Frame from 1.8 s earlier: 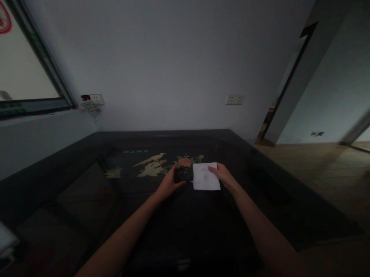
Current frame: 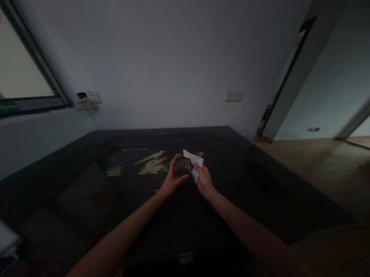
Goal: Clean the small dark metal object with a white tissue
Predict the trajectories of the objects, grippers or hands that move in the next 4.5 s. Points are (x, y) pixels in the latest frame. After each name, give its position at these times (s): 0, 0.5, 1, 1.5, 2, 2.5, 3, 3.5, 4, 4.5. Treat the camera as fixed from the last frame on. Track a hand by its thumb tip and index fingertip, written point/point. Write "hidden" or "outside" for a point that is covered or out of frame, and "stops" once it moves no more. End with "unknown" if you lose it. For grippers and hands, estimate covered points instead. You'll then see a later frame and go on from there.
small dark round ashtray-like dish: (182, 165) (178, 168) (174, 167) (174, 169) (178, 167) (181, 170) stops
white tissue: (195, 162) (194, 162) (182, 166) (183, 167) (181, 173) (182, 178) (180, 179) (184, 178) (181, 178) (184, 177)
left hand: (189, 176)/(177, 155) (170, 163)/(177, 161) (168, 161)/(177, 160) (171, 162)/(179, 161) (172, 162)/(184, 163) (177, 164)/(185, 166) (176, 163)/(183, 166) (181, 167)/(184, 168) (178, 164)/(184, 167) (180, 166)/(184, 168)
right hand: (194, 163)/(191, 160) (196, 159)/(193, 159) (189, 174)/(177, 164) (190, 173)/(178, 164) (184, 177)/(175, 172) (183, 182)/(175, 176) (178, 181)/(173, 171) (184, 182)/(179, 179) (177, 184)/(173, 171) (184, 183)/(178, 176)

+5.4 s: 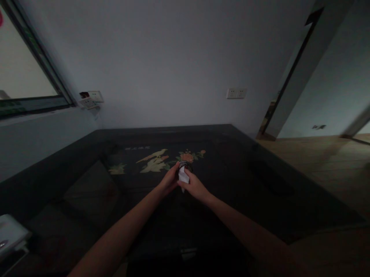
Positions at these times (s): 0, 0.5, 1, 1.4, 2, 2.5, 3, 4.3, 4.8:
white tissue: (183, 175) (194, 173) (183, 176) (185, 173) (185, 174) (186, 165) (185, 170) stops
right hand: (177, 182)/(176, 174) (185, 182)/(183, 173) (177, 184)/(175, 177) (183, 183)/(178, 177) (181, 184)/(176, 176) (182, 177)/(178, 169) (186, 180)/(179, 172) (185, 179)/(182, 174) (179, 178)/(178, 170)

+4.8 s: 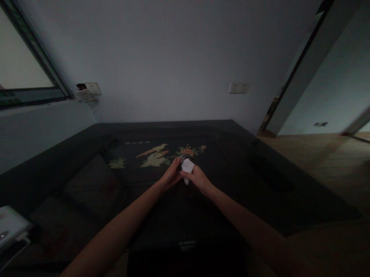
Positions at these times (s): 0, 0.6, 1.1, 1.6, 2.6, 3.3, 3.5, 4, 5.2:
right hand: (180, 173)/(178, 165) (190, 173)/(181, 169) (185, 169)/(179, 162) (189, 173)/(180, 169) stops

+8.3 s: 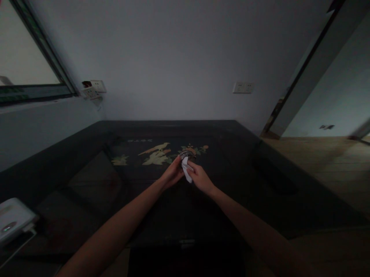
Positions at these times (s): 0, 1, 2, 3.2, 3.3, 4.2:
right hand: (186, 170)/(179, 165) (189, 168)/(183, 165) (194, 172)/(184, 173) stops

